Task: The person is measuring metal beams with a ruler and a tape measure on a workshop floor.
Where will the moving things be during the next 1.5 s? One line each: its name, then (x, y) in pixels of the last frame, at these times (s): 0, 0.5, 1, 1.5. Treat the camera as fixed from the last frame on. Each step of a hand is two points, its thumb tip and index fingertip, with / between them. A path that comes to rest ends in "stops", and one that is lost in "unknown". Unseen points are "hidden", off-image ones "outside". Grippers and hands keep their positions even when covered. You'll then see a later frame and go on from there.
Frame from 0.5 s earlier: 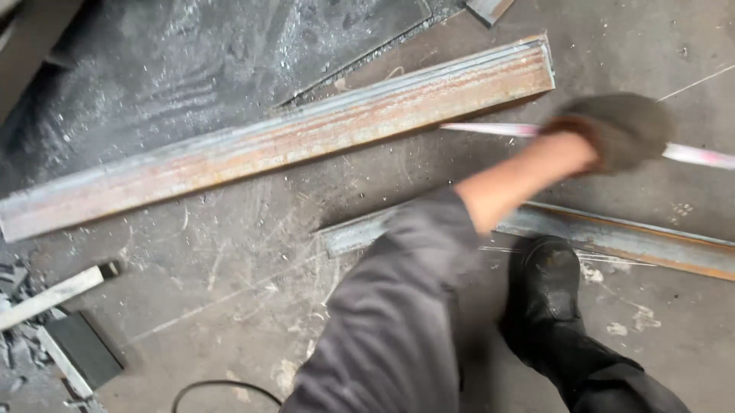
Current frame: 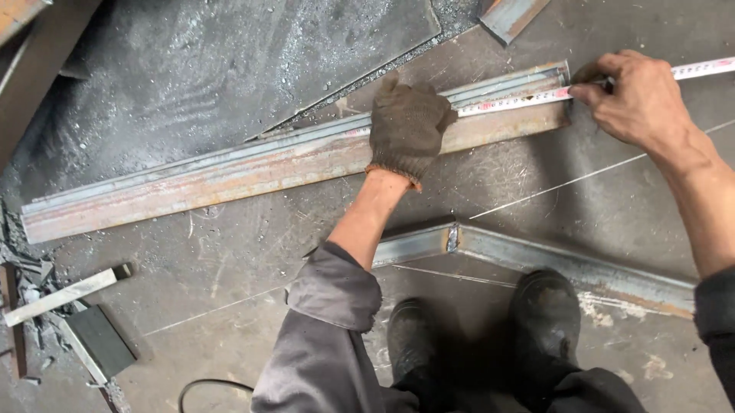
white tape measure: (540, 98) (526, 88) (536, 85) (535, 88)
left hand: (455, 112)/(445, 120) (460, 106)/(456, 100) (457, 107)/(453, 104) (456, 111)/(453, 106)
right hand: (578, 94)/(586, 84) (556, 83)/(564, 74) (562, 86)/(564, 76) (573, 83)/(579, 73)

